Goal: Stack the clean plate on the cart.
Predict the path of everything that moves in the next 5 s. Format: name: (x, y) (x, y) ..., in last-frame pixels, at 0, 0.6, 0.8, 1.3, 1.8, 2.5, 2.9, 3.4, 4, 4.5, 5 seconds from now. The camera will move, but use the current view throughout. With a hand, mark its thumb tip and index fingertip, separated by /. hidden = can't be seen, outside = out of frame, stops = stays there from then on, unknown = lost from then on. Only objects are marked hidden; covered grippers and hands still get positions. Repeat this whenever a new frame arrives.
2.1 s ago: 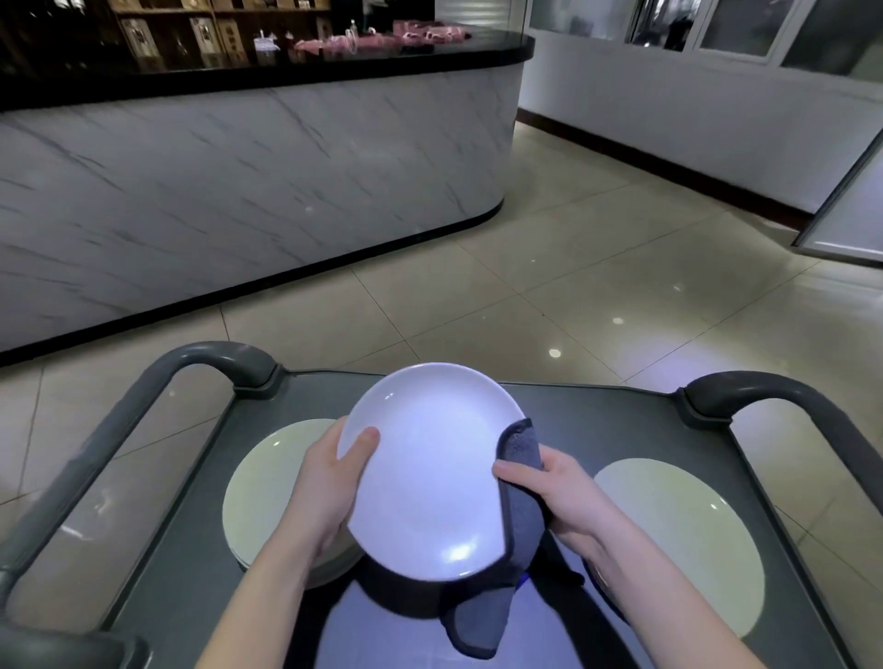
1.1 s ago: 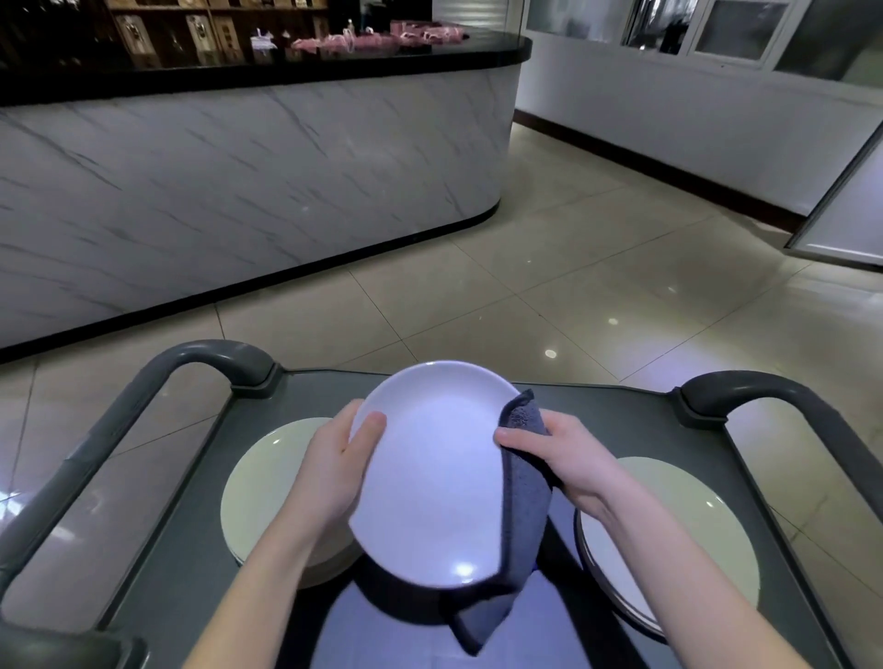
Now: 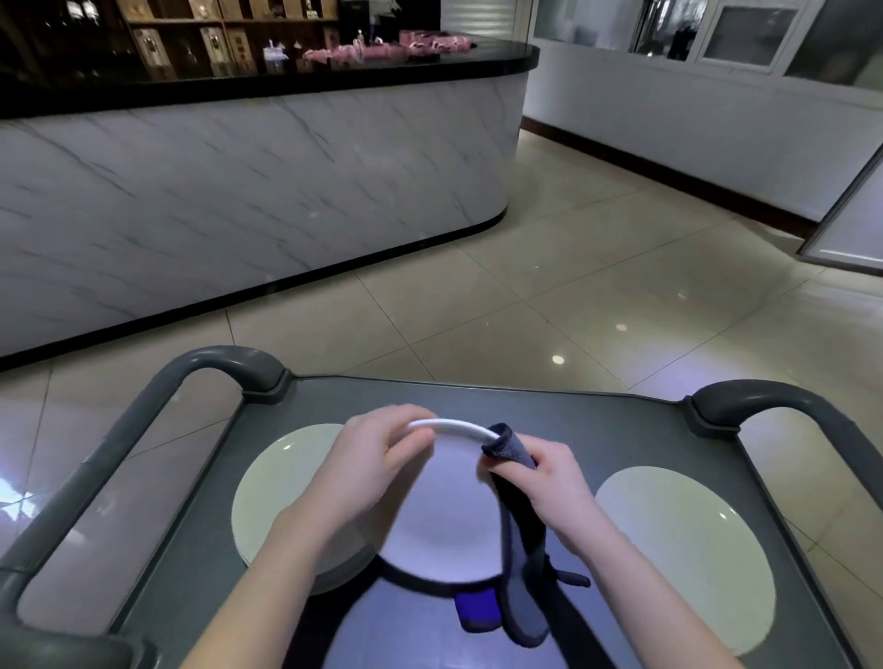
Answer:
white round plate: (439, 502) (418, 474) (417, 494) (414, 438) (405, 488) (403, 476) (405, 459) (389, 427) (343, 469) (318, 497) (324, 499)
gray and purple cloth: (521, 531) (475, 502) (473, 539) (442, 499) (450, 500) (470, 493) (467, 500) (465, 509) stops
left hand: (427, 427)/(439, 428) (423, 445)/(420, 429) (388, 467)/(398, 432) (367, 449)/(374, 426) (332, 451)/(347, 426) (336, 446)/(344, 412) (331, 436)/(336, 409) (308, 414)/(316, 397) (245, 499)/(252, 470) (223, 521)/(231, 490) (231, 520)/(234, 493)
right hand: (488, 466)/(492, 478) (440, 546)/(427, 487) (465, 493)/(455, 470) (385, 515)/(384, 454) (428, 540)/(416, 484) (479, 509)/(466, 461) (469, 519)/(442, 476) (458, 412)/(439, 394) (405, 448)/(393, 423) (381, 478)/(365, 452) (386, 480)/(374, 456)

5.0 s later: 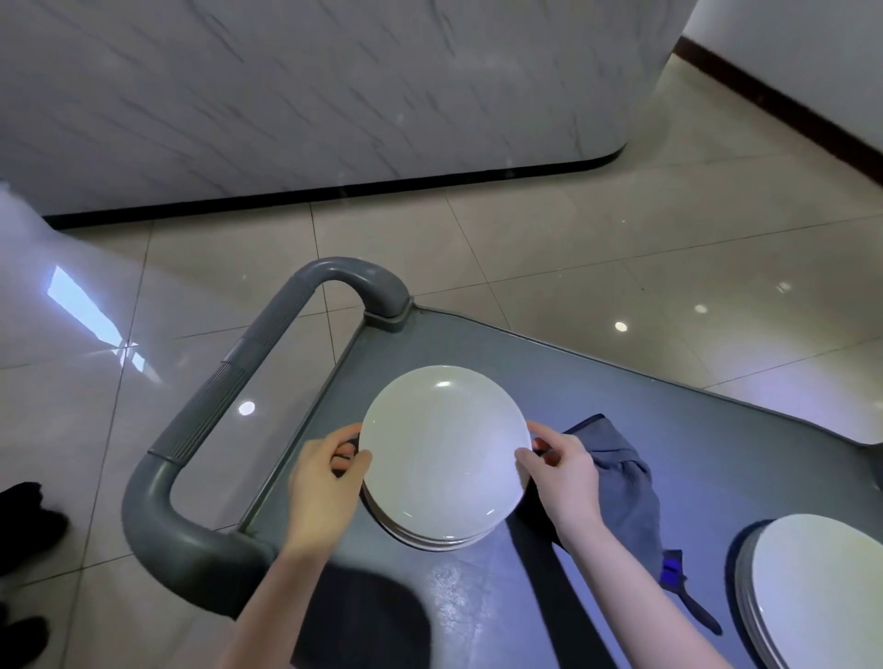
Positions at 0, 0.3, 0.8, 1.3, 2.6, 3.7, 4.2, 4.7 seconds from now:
white round plate: (444, 451) (413, 439) stops
white round plate: (822, 596) (822, 596) (822, 596) (835, 627) (592, 466) (505, 454) (595, 451) (604, 491)
gray and purple cloth: (618, 497) (618, 497) (618, 497) (618, 497) (618, 497) (653, 501) (672, 519) (720, 534)
left hand: (362, 455)/(365, 428) (427, 461)/(437, 440) (778, 580)/(750, 534) (772, 615)/(757, 562) (521, 441)/(521, 412) (425, 415)/(435, 392) (529, 434)/(546, 408) (569, 459)/(579, 429)
right hand: (523, 455)/(513, 426) (592, 471)/(582, 454) outside outside (676, 523)/(691, 487) (698, 472)/(690, 504) (633, 588)/(590, 538) (620, 497)/(614, 427)

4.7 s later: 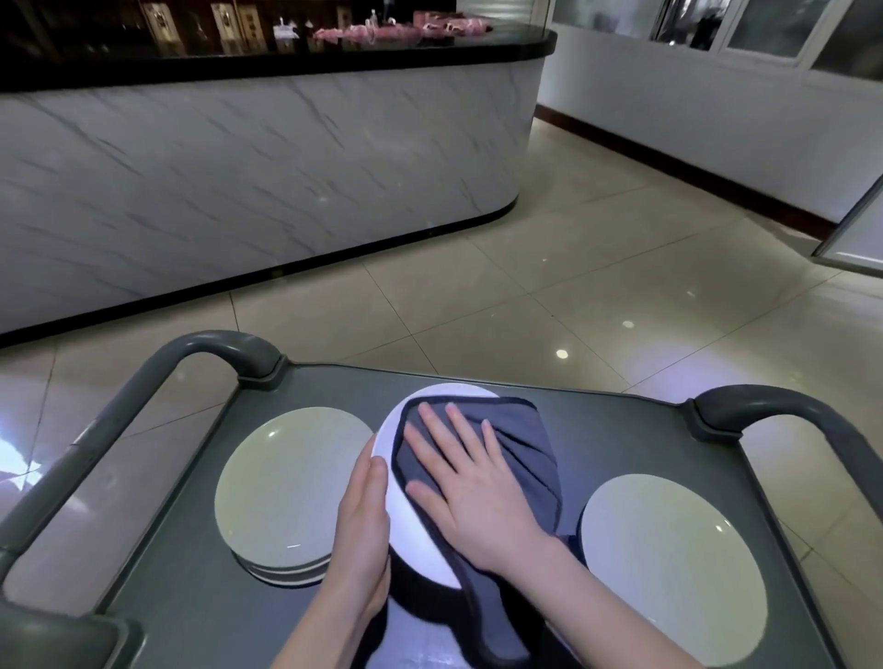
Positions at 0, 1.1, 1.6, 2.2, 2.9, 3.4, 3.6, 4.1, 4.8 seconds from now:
white round plate: (428, 483) (423, 480) (421, 496) (403, 517) (396, 500) (418, 485) (426, 477) (452, 526) (456, 540)
gray and purple cloth: (497, 490) (475, 493) (488, 513) (486, 516) (486, 514) (473, 510) (487, 516) (525, 494) (523, 512)
left hand: (380, 459)/(394, 432) (345, 443)/(365, 422) (371, 449)/(390, 432) (371, 441)/(397, 427) (374, 443)/(403, 432) (329, 450)/(353, 439) (334, 444)/(359, 433) (391, 463)/(409, 450) (433, 456)/(460, 445)
right hand: (415, 479)/(410, 422) (459, 515)/(456, 452) (430, 457)/(432, 399) (401, 478)/(399, 417) (404, 487)/(401, 423) (470, 534)/(458, 481) (486, 496)/(503, 432) (493, 456)/(495, 438) (480, 457)/(482, 469)

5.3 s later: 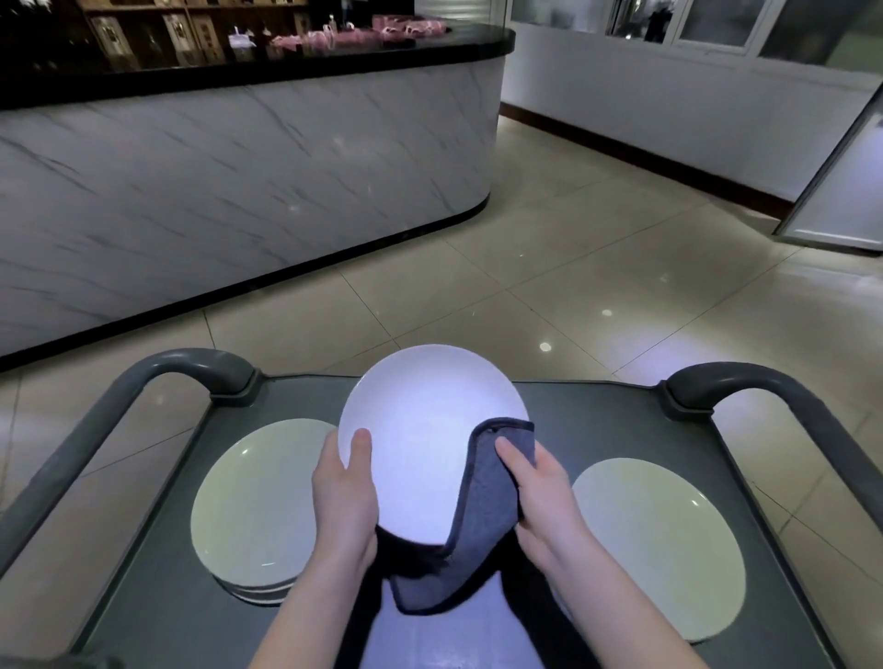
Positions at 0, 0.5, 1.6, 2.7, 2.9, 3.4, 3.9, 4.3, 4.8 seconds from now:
white round plate: (432, 446) (437, 518) (431, 453) (432, 522) (444, 446) (437, 515) (428, 492) (418, 537) (430, 480)
gray and purple cloth: (480, 510) (497, 488) (481, 511) (497, 502) (502, 507) (506, 500) (500, 520) (491, 522) (495, 512)
left hand: (358, 427)/(368, 416) (397, 436)/(420, 434) (365, 427)/(370, 424) (430, 449)/(425, 456) (376, 419)/(392, 420) (411, 442)/(404, 451) (367, 433)/(382, 429) (424, 456)/(430, 457) (361, 419)/(378, 430)
right hand: (496, 441)/(484, 434) (462, 435)/(464, 447) (497, 440)/(485, 438) (462, 439)/(466, 457) (516, 410)/(502, 412) (467, 435)/(473, 448) (490, 460)/(472, 461) (450, 456)/(450, 472) (492, 428)/(483, 438)

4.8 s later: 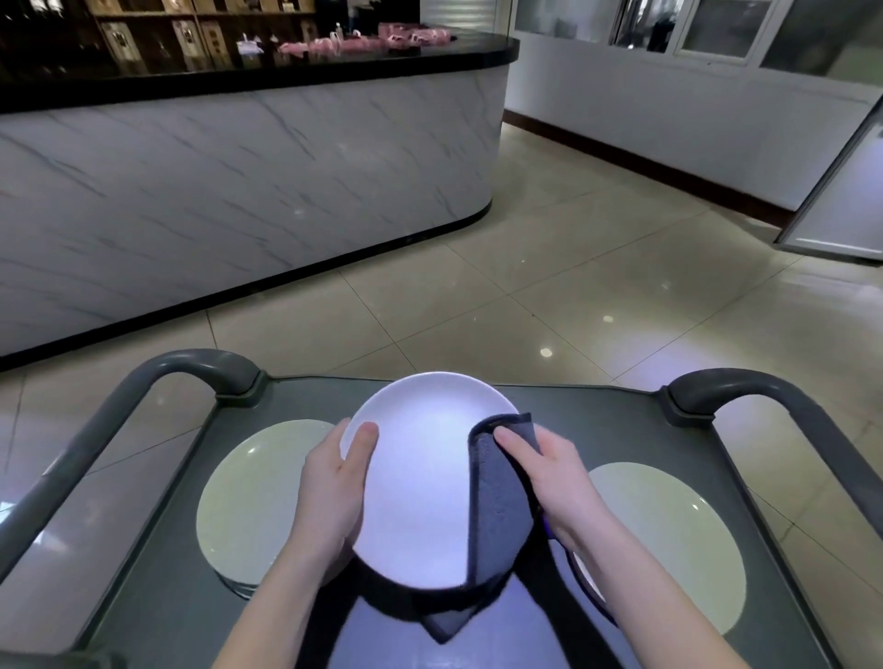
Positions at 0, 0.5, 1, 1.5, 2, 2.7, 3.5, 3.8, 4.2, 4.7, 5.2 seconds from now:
white round plate: (435, 480) (430, 502) (434, 533) (430, 479) (435, 532) (433, 522) (393, 486) (390, 489) (379, 488) (367, 487) (384, 489)
gray and purple cloth: (498, 513) (500, 512) (503, 510) (484, 529) (497, 505) (503, 517) (459, 509) (461, 499) (438, 491) (442, 482) (469, 528)
left hand: (367, 420)/(384, 430) (372, 428)/(376, 466) (426, 437)/(406, 461) (355, 436)/(381, 459) (420, 445)/(399, 475) (422, 431)/(399, 465) (391, 478)/(385, 462) (353, 458)/(353, 446) (336, 455)/(344, 444) (352, 459)/(353, 459) (318, 454)/(321, 448)
right hand: (495, 430)/(487, 439) (480, 442)/(477, 457) (457, 444)/(472, 463) (506, 440)/(490, 447) (453, 454)/(466, 473) (473, 447)/(485, 467) (438, 511)/(421, 496) (419, 547)/(409, 497) (405, 465)/(398, 415) (384, 470)/(383, 412) (469, 528)/(455, 474)

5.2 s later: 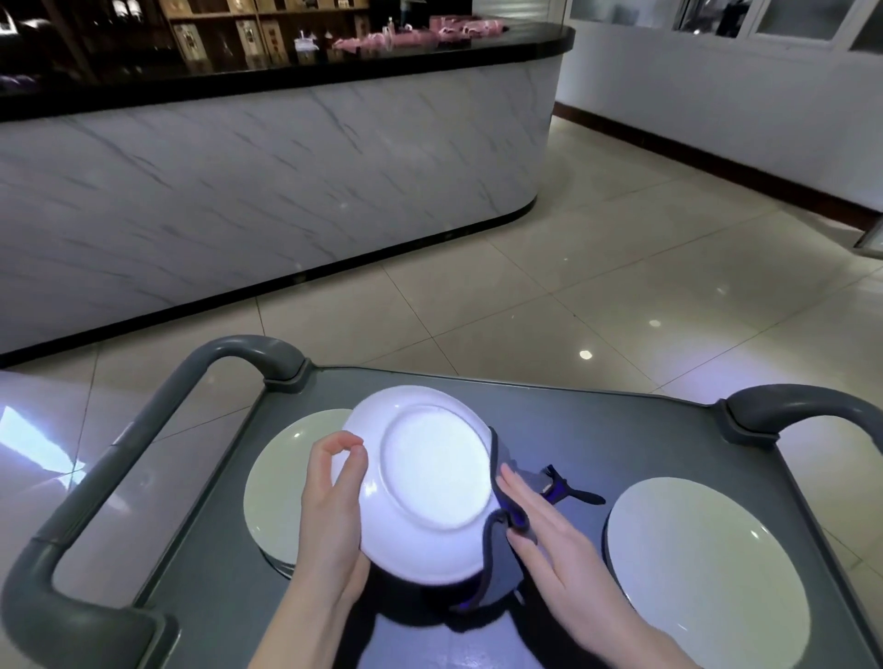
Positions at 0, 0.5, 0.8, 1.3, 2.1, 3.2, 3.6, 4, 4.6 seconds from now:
white round plate: (421, 484) (430, 465) (426, 433) (382, 473) (362, 496) (304, 481) stops
white round plate: (709, 574) (709, 574) (709, 574) (709, 574) (709, 574) (709, 574) (689, 576) (684, 576) (624, 531)
left hand: (361, 445)/(364, 440) (354, 441)/(361, 430) (348, 427)/(354, 420) (277, 488)/(282, 459) (245, 504)/(250, 478) (537, 530)/(538, 508) (654, 590)/(620, 512) (642, 594)/(612, 524) (580, 555)/(557, 494)
right hand: (507, 533)/(495, 476) (521, 480)/(509, 458) (496, 412)/(493, 422) (430, 444)/(427, 442) (397, 465)/(381, 450) (650, 557)/(644, 524) (768, 603)/(778, 538) (773, 612)/(766, 553) (710, 546)/(702, 504)

